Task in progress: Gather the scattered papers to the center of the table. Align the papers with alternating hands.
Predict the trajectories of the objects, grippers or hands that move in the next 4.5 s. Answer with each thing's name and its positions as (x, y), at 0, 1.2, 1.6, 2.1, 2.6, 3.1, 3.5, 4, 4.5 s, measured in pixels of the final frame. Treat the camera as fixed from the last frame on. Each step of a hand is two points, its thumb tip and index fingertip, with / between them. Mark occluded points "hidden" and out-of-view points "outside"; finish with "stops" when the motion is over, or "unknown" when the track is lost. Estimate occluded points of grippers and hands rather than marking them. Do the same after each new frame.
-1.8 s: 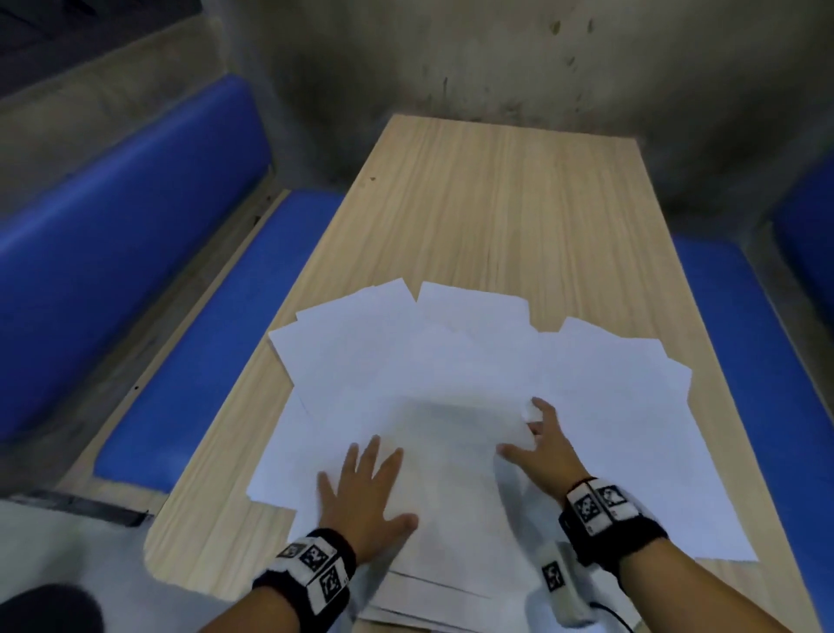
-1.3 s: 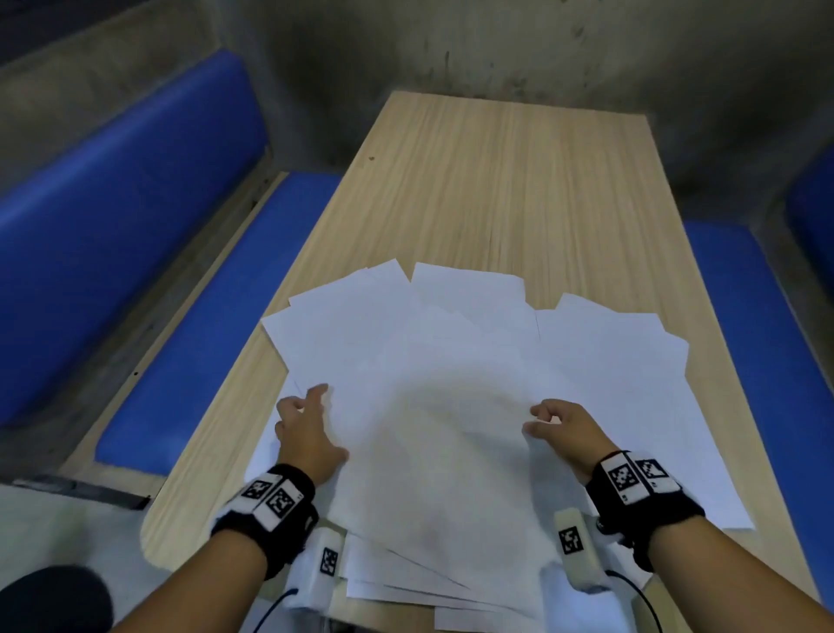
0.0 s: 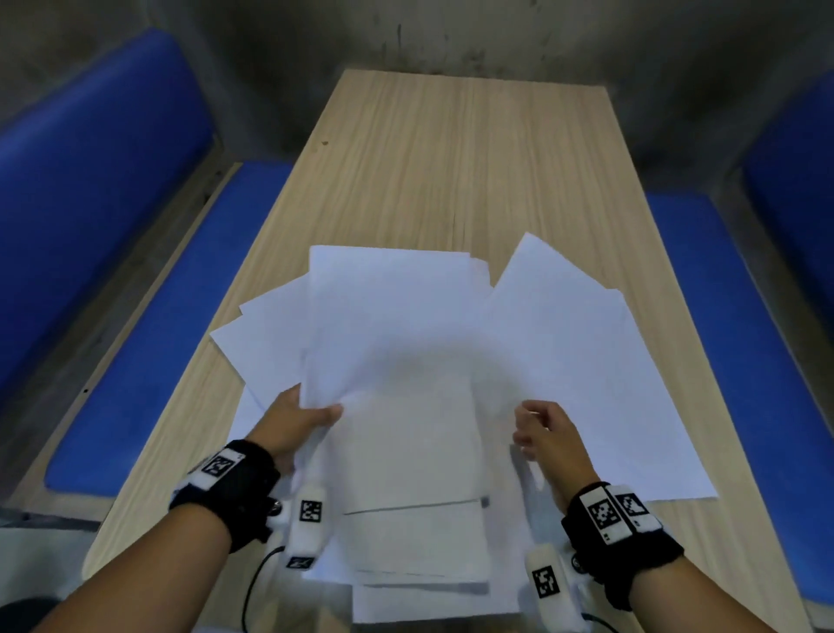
stack of white paper sheets: (397, 418) (424, 400) (441, 384) (456, 400) (462, 445) (470, 414) (466, 403) (464, 394) (478, 397)
left hand: (347, 414)/(343, 397) (267, 412)/(265, 396) (302, 406)/(305, 388) (375, 379)/(385, 376) (371, 393)/(381, 424) (408, 418)/(412, 391) (339, 405)/(264, 391) (364, 392)/(348, 389) (265, 342)/(255, 327)
right hand: (517, 407)/(517, 405) (644, 378)/(648, 367) (591, 370)/(597, 358) (507, 424)/(509, 399) (508, 448)/(508, 407) (517, 437)/(518, 417) (548, 422)/(549, 404) (549, 424)/(549, 405) (566, 429)/(568, 410)

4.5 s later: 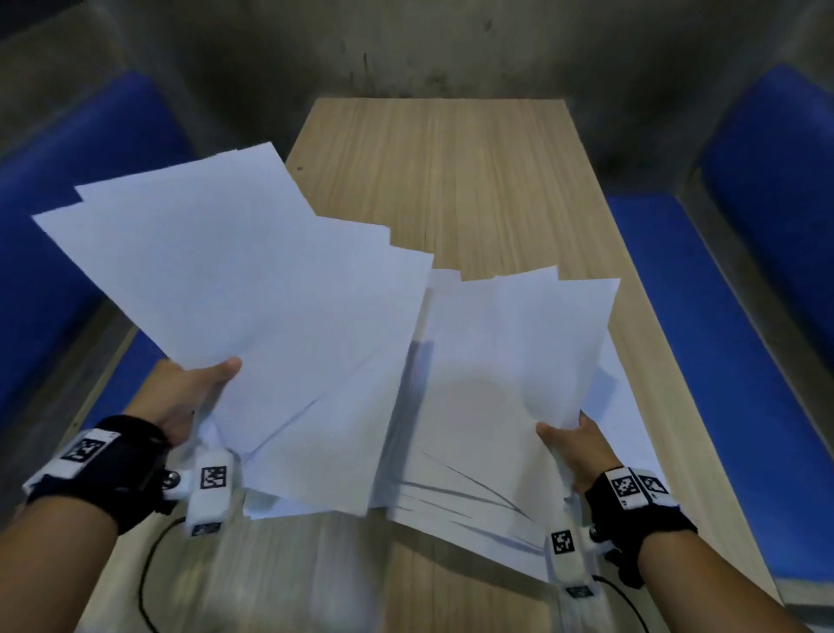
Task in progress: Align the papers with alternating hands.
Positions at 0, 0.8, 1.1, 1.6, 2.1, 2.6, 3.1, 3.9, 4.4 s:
stack of white paper sheets: (450, 398) (455, 434) (461, 422) (514, 385) (496, 398) (506, 399) (493, 402) (502, 408) (445, 400)
left hand: (242, 360)/(233, 346) (370, 411)/(378, 396) (391, 392)/(358, 356) (353, 376)/(308, 365) (351, 410)/(284, 378) (369, 385)/(315, 373) (335, 344)/(335, 338) (253, 227)/(259, 207) (330, 382)/(329, 374)
right hand: (537, 423)/(539, 405) (501, 408)/(513, 394) (519, 426)/(522, 398) (560, 407)/(563, 386) (574, 416)/(577, 399) (583, 423)/(584, 419) (562, 420)/(560, 405) (556, 421)/(556, 415) (537, 419)/(537, 407)

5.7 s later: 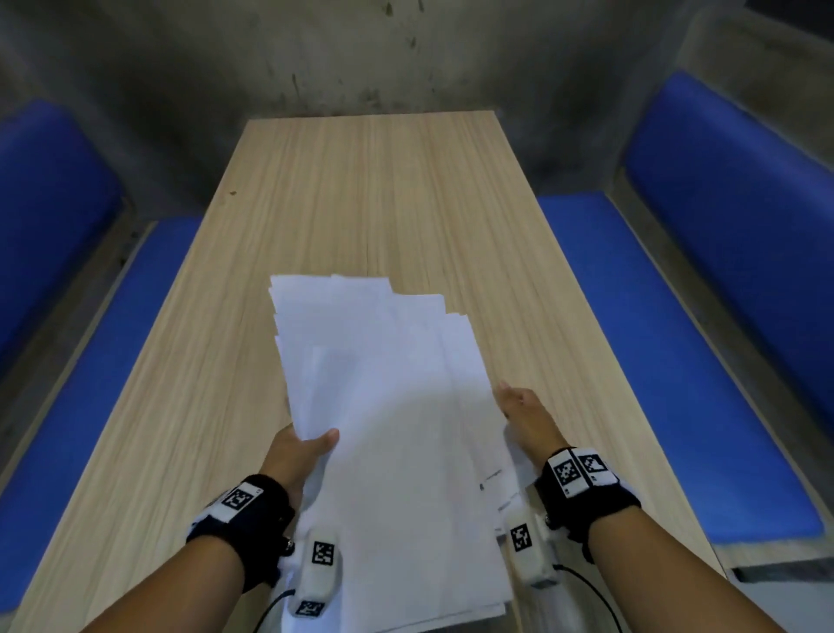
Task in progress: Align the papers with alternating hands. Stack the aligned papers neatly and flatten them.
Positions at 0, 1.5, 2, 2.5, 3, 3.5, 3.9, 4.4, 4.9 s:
stack of white paper sheets: (397, 450) (357, 171) (386, 291) (382, 325) (404, 333) (375, 317) (389, 286) (359, 356) (362, 356)
left hand: (339, 434)/(331, 411) (301, 317)/(272, 273) (314, 345)/(290, 308) (307, 341)/(302, 298) (379, 261)/(343, 93) (330, 260)/(326, 264) (256, 298)/(260, 262) (248, 371)/(179, 322) (234, 359)/(214, 313)
right hand: (495, 379)/(493, 400) (453, 317)/(455, 295) (456, 330)/(473, 294) (460, 332)/(473, 291) (465, 332)/(464, 302) (502, 336)/(569, 318) (498, 317)/(504, 282) (468, 348)/(510, 285) (480, 347)/(493, 304)

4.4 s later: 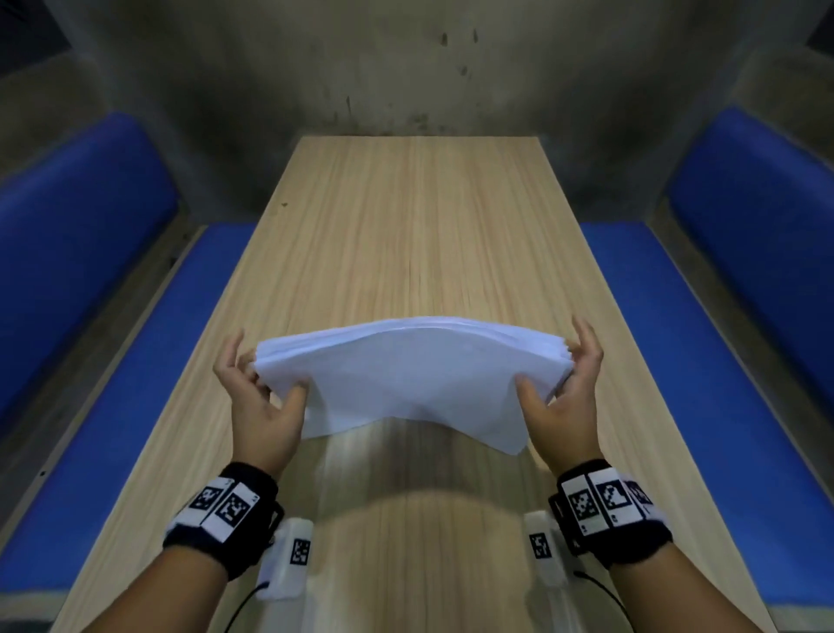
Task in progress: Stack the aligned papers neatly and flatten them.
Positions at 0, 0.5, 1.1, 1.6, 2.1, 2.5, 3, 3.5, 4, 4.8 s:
stack of white paper sheets: (414, 375) (414, 374) (414, 383) (434, 379) (458, 321) (443, 266) (443, 339) (442, 338) (446, 322) (439, 339)
left hand: (305, 380)/(250, 329) (292, 367)/(279, 322) (294, 368)/(299, 352) (339, 343)/(305, 274) (396, 293)/(394, 298) (354, 277)/(347, 232) (369, 316)/(309, 247) (346, 284)/(354, 234) (352, 299)/(355, 290) (366, 375)/(360, 350)
right hand: (520, 375)/(572, 317) (530, 375)/(546, 332) (526, 372)/(531, 347) (526, 369)/(523, 353) (550, 300)/(603, 266) (542, 267)/(559, 242) (525, 314)/(593, 228) (535, 300)/(555, 242) (542, 304)/(541, 291) (520, 378)/(522, 363)

